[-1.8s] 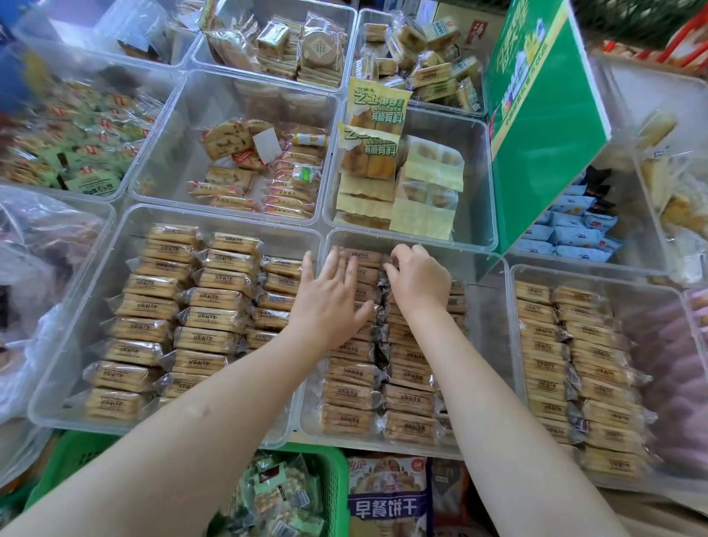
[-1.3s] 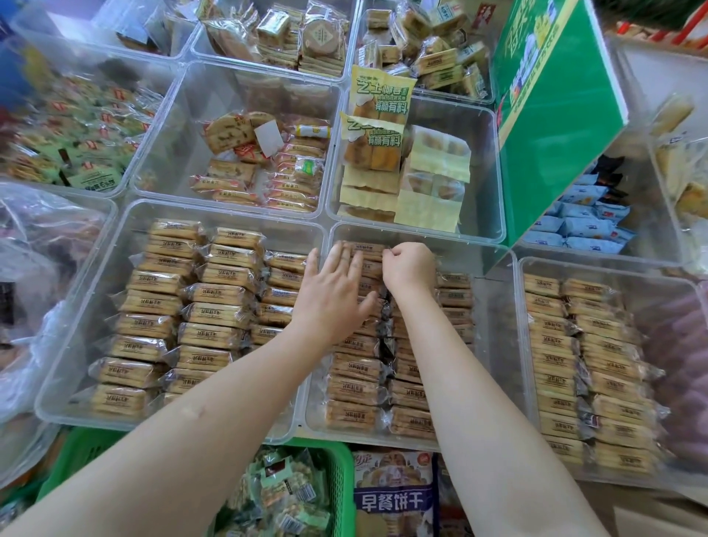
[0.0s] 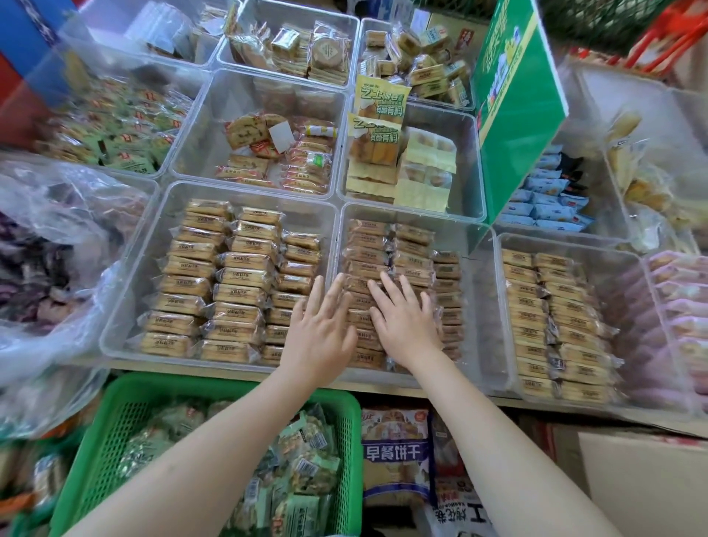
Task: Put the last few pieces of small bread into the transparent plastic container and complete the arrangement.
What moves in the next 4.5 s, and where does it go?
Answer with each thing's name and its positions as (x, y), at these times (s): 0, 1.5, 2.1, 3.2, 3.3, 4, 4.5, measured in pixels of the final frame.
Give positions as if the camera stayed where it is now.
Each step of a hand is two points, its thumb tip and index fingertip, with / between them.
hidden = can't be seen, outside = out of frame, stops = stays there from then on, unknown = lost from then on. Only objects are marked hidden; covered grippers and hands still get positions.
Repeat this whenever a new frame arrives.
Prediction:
left hand: (353, 321)/(349, 288) (350, 287)/(342, 276) (351, 260)/(337, 265) (344, 286)/(340, 285) (346, 297)/(345, 287) (346, 326)/(344, 313) (347, 324)/(344, 296)
right hand: (373, 305)/(371, 278) (387, 270)/(391, 265) (393, 273)/(391, 278) (388, 286)/(387, 289) (387, 285)/(382, 289) (393, 301)/(394, 310) (389, 304)/(399, 320)

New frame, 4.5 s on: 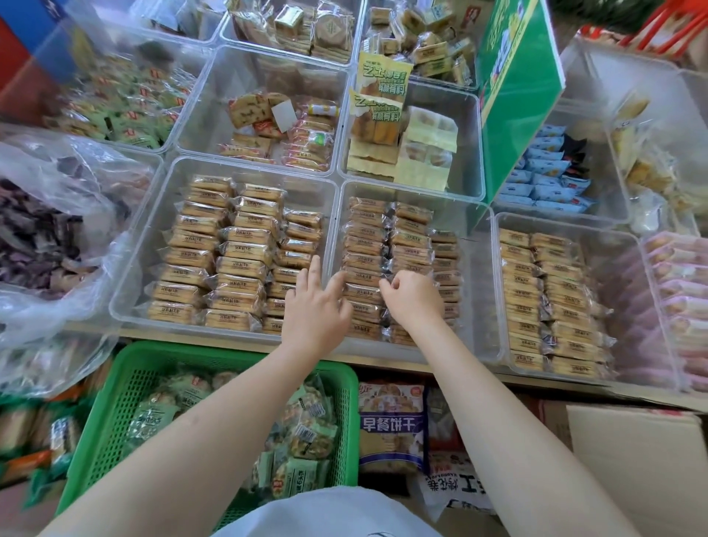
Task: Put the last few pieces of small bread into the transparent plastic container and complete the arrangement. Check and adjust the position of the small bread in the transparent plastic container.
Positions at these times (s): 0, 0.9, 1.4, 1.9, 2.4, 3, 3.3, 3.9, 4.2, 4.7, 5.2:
left hand: (344, 297)/(342, 270) (339, 284)/(329, 285) (334, 290)/(329, 286) (340, 299)/(331, 292) (336, 301)/(327, 302) (341, 315)/(326, 316) (342, 316)/(323, 314) (336, 307)/(334, 308) (375, 321)/(373, 323) (399, 329)/(374, 333) (398, 323)/(382, 328)
right hand: (386, 278)/(395, 294) (382, 289)/(384, 300) (378, 288)/(391, 300) (377, 306)/(389, 308) (374, 306)/(389, 308) (387, 314)/(394, 318) (372, 326)/(393, 327) (407, 304)/(414, 308) (426, 325)/(443, 326) (422, 330)/(449, 339) (421, 338)/(428, 339)

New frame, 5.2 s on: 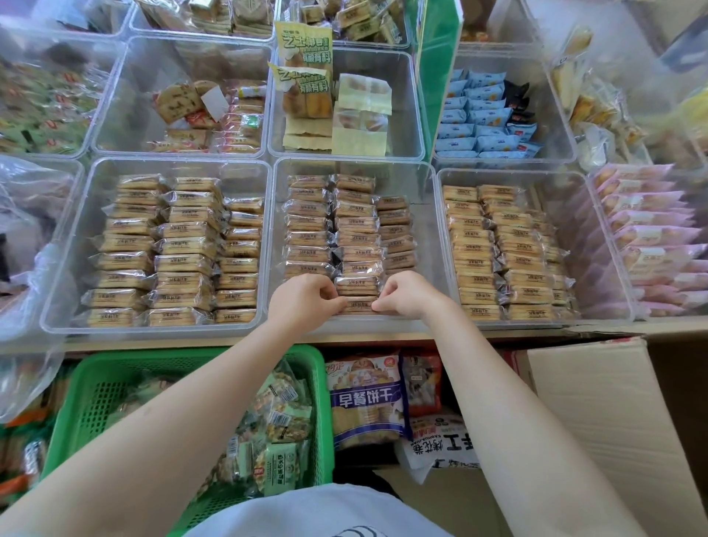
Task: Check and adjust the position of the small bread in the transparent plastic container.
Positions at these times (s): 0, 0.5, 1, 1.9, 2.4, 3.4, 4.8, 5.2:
left hand: (347, 295)/(331, 302) (348, 296)/(329, 298) (350, 278)/(329, 298) (355, 285)/(328, 298) (357, 286)/(329, 298) (353, 289)/(347, 266) (351, 283)/(346, 278) (353, 279)/(352, 267)
right hand: (372, 306)/(380, 306) (369, 276)/(388, 282) (371, 285)/(388, 290) (367, 290)/(384, 291) (372, 296)/(387, 291) (368, 268)/(381, 277) (372, 253)/(385, 259) (368, 237)/(385, 236)

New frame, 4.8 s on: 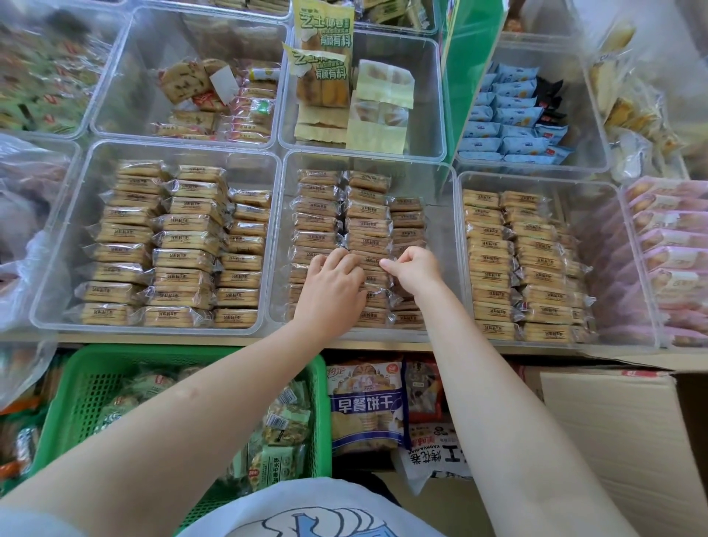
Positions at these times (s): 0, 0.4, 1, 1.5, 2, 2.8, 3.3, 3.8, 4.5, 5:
left hand: (359, 289)/(354, 284) (361, 286)/(360, 272) (383, 290)/(370, 254) (384, 288)/(371, 235) (390, 294)/(376, 216) (392, 272)/(373, 195) (391, 268)/(370, 198) (391, 270)/(369, 200) (370, 291)/(377, 258) (374, 286)/(367, 249)
right hand: (382, 258)/(397, 266) (380, 242)/(398, 241) (393, 234)/(388, 249) (382, 226)/(392, 237) (388, 225)/(390, 232) (378, 208)/(385, 216) (373, 173)/(385, 184) (370, 180)/(386, 185) (389, 280)/(387, 296) (386, 212)/(405, 207)

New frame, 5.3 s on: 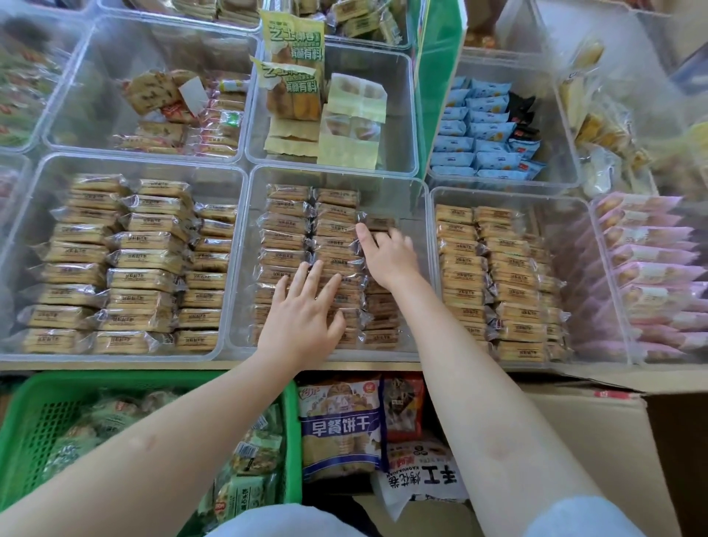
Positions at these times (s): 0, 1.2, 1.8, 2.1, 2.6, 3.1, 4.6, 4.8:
left hand: (342, 306)/(337, 267) (341, 305)/(337, 267) (339, 306)/(336, 269) (340, 307)/(336, 269) (339, 306)/(336, 270) (330, 309)/(326, 282) (330, 324)/(313, 281) (329, 323)/(313, 281)
right hand: (361, 226)/(377, 235) (347, 199)/(370, 215) (387, 257)/(387, 270) (372, 275)/(392, 299) (372, 264)/(370, 281) (336, 282)/(375, 293) (364, 343)/(375, 326) (360, 343)/(376, 322)

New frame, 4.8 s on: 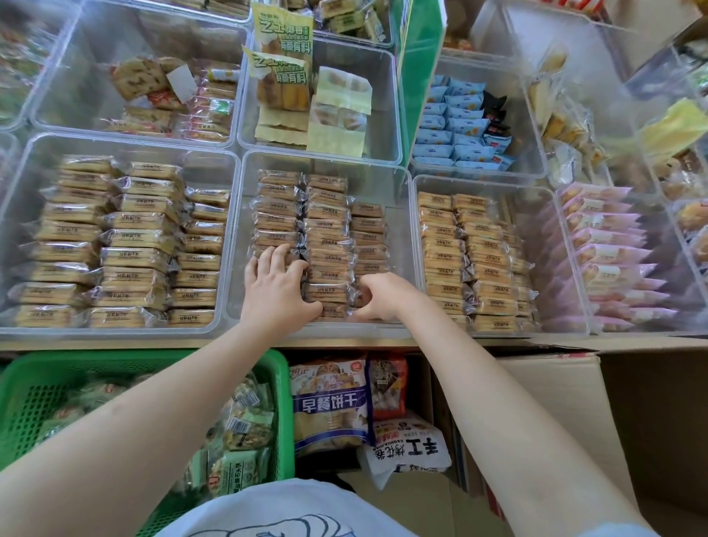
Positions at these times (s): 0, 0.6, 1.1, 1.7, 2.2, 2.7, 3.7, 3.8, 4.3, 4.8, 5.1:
left hand: (320, 300)/(304, 261) (321, 300)/(304, 262) (320, 300)/(304, 263) (320, 299)/(304, 263) (324, 295)/(316, 244) stops
right hand: (349, 318)/(364, 299) (333, 315)/(354, 285) (329, 315)/(351, 280) (337, 293)/(361, 274) (335, 284)/(362, 266) (335, 259)/(364, 247) (333, 241)/(358, 234) (337, 226)/(359, 230) (341, 215)/(359, 223) (339, 201)/(361, 200) (336, 204)/(356, 205)

